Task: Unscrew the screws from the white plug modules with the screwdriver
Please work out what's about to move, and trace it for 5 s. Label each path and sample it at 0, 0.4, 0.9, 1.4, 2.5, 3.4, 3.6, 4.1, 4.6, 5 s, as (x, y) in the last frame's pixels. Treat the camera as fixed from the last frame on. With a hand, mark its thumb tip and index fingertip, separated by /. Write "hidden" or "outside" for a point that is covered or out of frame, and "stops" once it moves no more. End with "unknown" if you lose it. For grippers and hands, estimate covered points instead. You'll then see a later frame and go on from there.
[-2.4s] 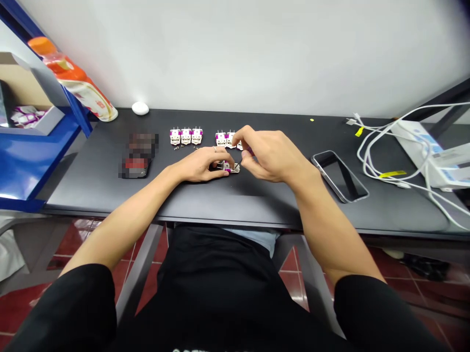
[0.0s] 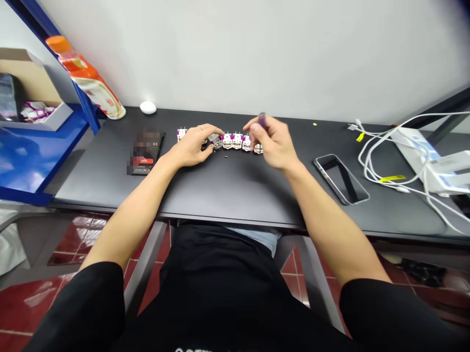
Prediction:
purple-handled screwdriver: (260, 125) (231, 158) (226, 158) (227, 151) (234, 148) (255, 138) (251, 140) (250, 143) (245, 146) (243, 151)
white and purple plug module: (228, 141) (228, 141) (228, 141) (228, 141) (228, 141) (227, 159) (233, 165) (235, 166) stops
left hand: (212, 145)/(224, 136) (211, 140)/(220, 135) (217, 143)/(219, 139) (211, 152)/(216, 146) (209, 146)/(208, 150) (220, 161)/(232, 157) (229, 166)/(232, 161) (231, 169)/(232, 162) (234, 172)/(234, 165) (234, 172)/(233, 165)
right hand: (249, 124)/(245, 132) (226, 160)/(224, 160) (223, 159)/(218, 161) (229, 152)/(217, 151) (231, 150)/(224, 149) (251, 130)/(242, 138) (246, 131)/(242, 138) (245, 131)/(242, 139) (241, 132)/(241, 135) (240, 140)/(234, 137)

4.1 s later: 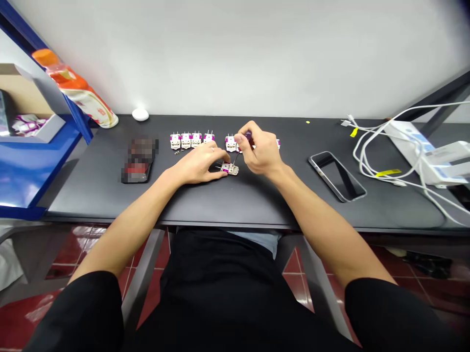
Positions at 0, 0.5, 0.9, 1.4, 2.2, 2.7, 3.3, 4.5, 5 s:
purple-handled screwdriver: (242, 146) (239, 149) (237, 154) stops
right hand: (237, 135)/(235, 142) (233, 135)/(234, 138) (232, 143)/(227, 140) (237, 142)/(232, 143) (237, 144)/(232, 141) (234, 145)/(230, 141) (238, 144)/(231, 141) stops

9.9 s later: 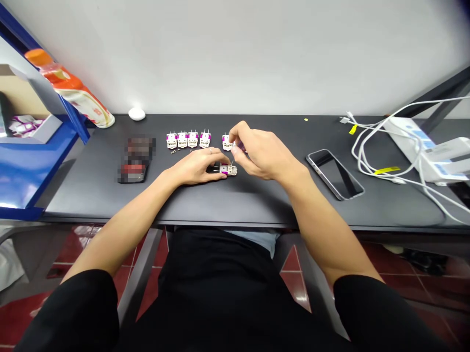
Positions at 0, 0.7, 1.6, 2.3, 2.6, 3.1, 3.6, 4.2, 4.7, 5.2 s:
right hand: (234, 148)/(227, 142) (238, 147)/(227, 138) (240, 144)/(229, 133) (233, 146)/(226, 141) (230, 143)/(229, 142) (229, 149)/(225, 146) stops

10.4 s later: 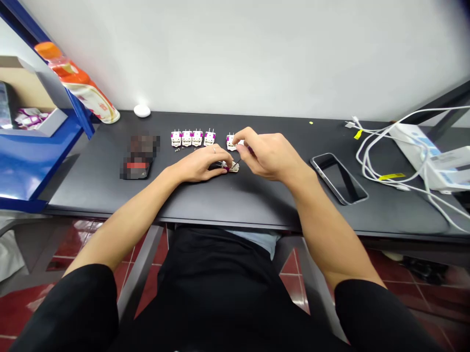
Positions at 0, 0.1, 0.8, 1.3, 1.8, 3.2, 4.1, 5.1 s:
purple-handled screwdriver: (242, 156) (242, 158) (242, 154) (245, 149) (258, 130) (234, 154) (233, 156) (234, 149)
white and purple plug module: (231, 167) (230, 167) (230, 165) (229, 166) (228, 163) (219, 146) stops
left hand: (227, 171)/(231, 170) (227, 171)/(231, 170) (227, 170)/(231, 169) (226, 170)/(232, 169) (223, 169)/(227, 160) (212, 145)/(222, 137) (219, 150)/(223, 140) (219, 147)/(220, 142)
right hand: (240, 149)/(232, 144) (243, 149)/(232, 142) (242, 148)/(233, 141) (242, 146)/(234, 137) (243, 131)/(239, 137) (231, 157)/(221, 154) (230, 158)/(220, 155) (231, 151)/(225, 148)

